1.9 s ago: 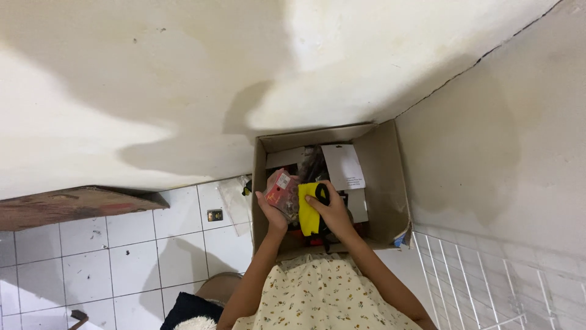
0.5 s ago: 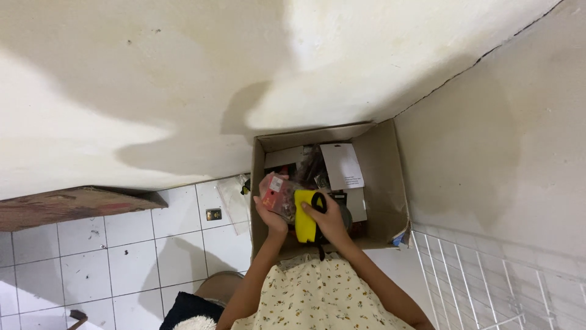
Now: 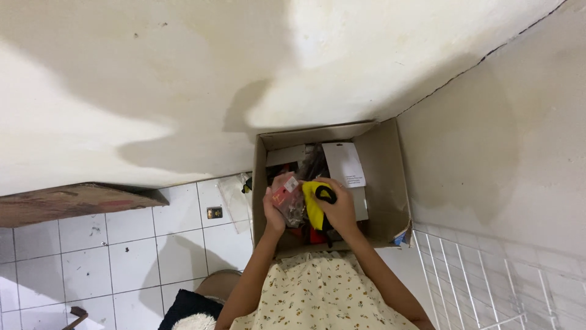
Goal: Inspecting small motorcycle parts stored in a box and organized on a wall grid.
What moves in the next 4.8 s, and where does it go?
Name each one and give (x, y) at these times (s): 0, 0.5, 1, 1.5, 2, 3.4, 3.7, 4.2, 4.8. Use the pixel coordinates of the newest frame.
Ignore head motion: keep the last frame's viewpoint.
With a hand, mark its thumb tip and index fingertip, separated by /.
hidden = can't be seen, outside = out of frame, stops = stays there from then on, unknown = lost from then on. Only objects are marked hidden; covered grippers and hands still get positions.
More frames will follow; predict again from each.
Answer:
clear plastic packet of small metal parts with red header: (288, 199) (286, 192) (295, 189) (298, 187) (297, 186) (297, 186) (298, 186) (299, 187) (305, 191)
yellow cloth with black strap: (315, 202) (309, 217) (325, 207) (333, 205) (322, 199) (322, 209) (324, 207) (332, 202) (339, 202)
left hand: (267, 180)/(276, 171) (260, 170)/(280, 164) (284, 163)/(309, 171) (270, 168)/(296, 159) (272, 170)/(298, 161) (268, 175)/(293, 160) (269, 173)/(295, 159) (272, 172)/(297, 160) (278, 174)/(307, 163)
right hand: (314, 199)/(315, 181) (314, 224)/(304, 205) (325, 205)/(323, 186) (327, 201)/(327, 185) (314, 202)/(323, 186) (318, 209)/(327, 201) (322, 210)/(330, 203) (327, 207)/(336, 199) (331, 194)/(343, 194)

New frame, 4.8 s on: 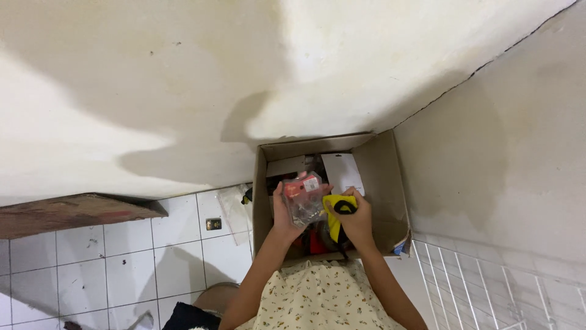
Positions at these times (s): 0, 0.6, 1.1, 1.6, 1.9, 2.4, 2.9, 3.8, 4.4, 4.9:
yellow cloth with black strap: (338, 210) (336, 204) (333, 206) (333, 214) (327, 212) (319, 220) (329, 210) (334, 209) (333, 216) (323, 214)
right hand: (329, 202)/(342, 202) (329, 202)/(340, 199) (326, 207)/(337, 201) (327, 216)/(338, 212) (322, 218)/(330, 209) (316, 225)/(324, 214) (325, 219)/(332, 206) (327, 217)/(337, 206) (328, 225)/(335, 212) (318, 223)/(327, 210)

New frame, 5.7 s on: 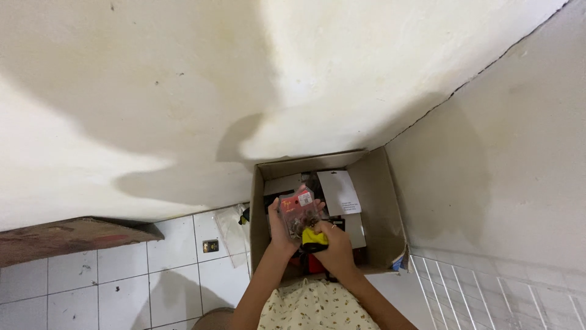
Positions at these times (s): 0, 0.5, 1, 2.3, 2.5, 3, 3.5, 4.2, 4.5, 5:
clear plastic packet of small metal parts with red header: (299, 212) (299, 213) (296, 213) (299, 212) (305, 222) (302, 228) (304, 238) (311, 232) (311, 231) (301, 226)
yellow cloth with black strap: (314, 239) (327, 228) (321, 234) (329, 227) (337, 217) (316, 236) (311, 230) (322, 210) (323, 209) (324, 215)
left hand: (275, 197)/(303, 187) (278, 199)/(305, 186) (274, 201)/(300, 185) (273, 194)/(304, 184) (288, 188)/(314, 195) (302, 198)/(312, 207) (302, 201)/(310, 210) (300, 200)/(311, 204) (297, 201)/(310, 205) (287, 194)/(311, 196)
right hand: (309, 239)/(319, 231) (323, 238)/(328, 227) (316, 243)/(323, 230) (320, 221)/(333, 223) (328, 222)/(338, 212) (321, 239)/(314, 231) (315, 235)/(309, 223) (317, 214)/(322, 206) stops

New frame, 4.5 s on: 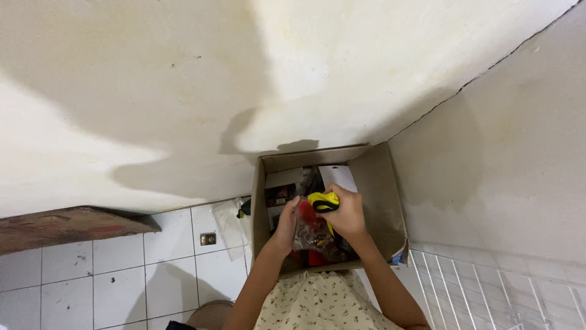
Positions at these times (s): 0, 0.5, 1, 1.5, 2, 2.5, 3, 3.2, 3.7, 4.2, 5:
clear plastic packet of small metal parts with red header: (310, 225) (301, 219) (301, 213) (299, 211) (301, 198) (298, 197) (288, 192) (292, 195) (296, 195) (295, 194) (305, 192)
yellow cloth with black strap: (323, 203) (324, 209) (329, 202) (329, 199) (331, 196) (331, 208) (331, 213) (331, 207) (322, 215) (322, 224) (311, 229)
left hand: (297, 194)/(310, 199) (288, 187)/(311, 190) (281, 189)/(307, 185) (276, 189)/(305, 179) (278, 172)/(297, 169) (272, 180)/(302, 167) (256, 178)/(284, 160) (263, 180)/(291, 165) (270, 181)/(298, 167) (268, 181)/(299, 167) (282, 188)/(305, 170)
right hand: (317, 208)/(324, 201) (317, 211)/(324, 204) (319, 206)/(329, 199) (320, 203)/(331, 197) (324, 199)/(332, 192) (325, 210)/(334, 207) (324, 214)/(333, 210) (323, 203)/(335, 204) (315, 213)/(326, 209) (316, 220)/(327, 217) (306, 233)/(314, 224)

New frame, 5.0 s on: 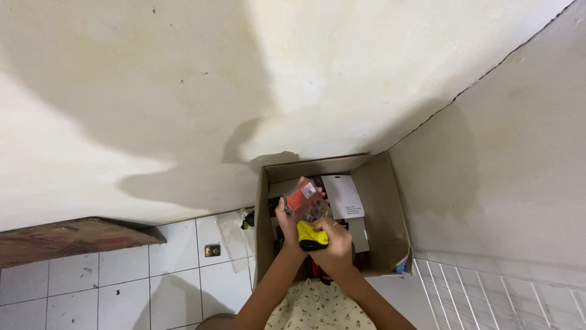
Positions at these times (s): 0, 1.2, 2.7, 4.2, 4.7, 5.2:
clear plastic packet of small metal parts with red header: (306, 201) (301, 211) (309, 218) (299, 213) (300, 208) (292, 207)
yellow cloth with black strap: (312, 237) (329, 212) (327, 211) (330, 224) (315, 243) (308, 222)
left hand: (284, 197)/(305, 179) (281, 189)/(305, 184) (289, 195)/(310, 192) (276, 196)/(304, 182) (275, 196)/(303, 177) (276, 216)/(293, 182)
right hand: (307, 241)/(315, 232) (324, 221)/(330, 211) (328, 218)/(333, 207) (332, 226)/(332, 219) (315, 247)/(319, 236) (307, 233)/(309, 217)

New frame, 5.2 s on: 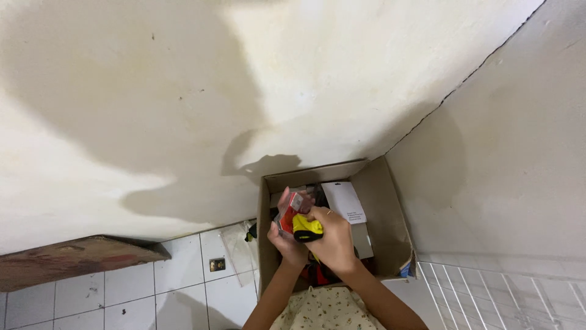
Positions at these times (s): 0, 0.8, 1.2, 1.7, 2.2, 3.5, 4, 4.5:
clear plastic packet of small metal parts with red header: (290, 214) (295, 215) (296, 210) (291, 218) (298, 226) (293, 238) (288, 213) (288, 214)
yellow cloth with black strap: (307, 227) (321, 230) (316, 229) (320, 225) (317, 216) (305, 228) (301, 250) (313, 229)
left hand: (275, 222)/(290, 189) (277, 201)/(296, 197) (283, 203)/(291, 189) (269, 204)/(294, 191) (282, 203)/(302, 194) (290, 204)/(308, 210) (268, 201)/(294, 186) (265, 205)/(285, 187)
right hand: (306, 238)/(307, 223) (314, 208)/(327, 211) (314, 211)/(327, 215) (311, 210)/(320, 197) (310, 212)/(310, 197) (306, 230)/(300, 219) (311, 259)/(292, 243) (314, 237)/(311, 223)

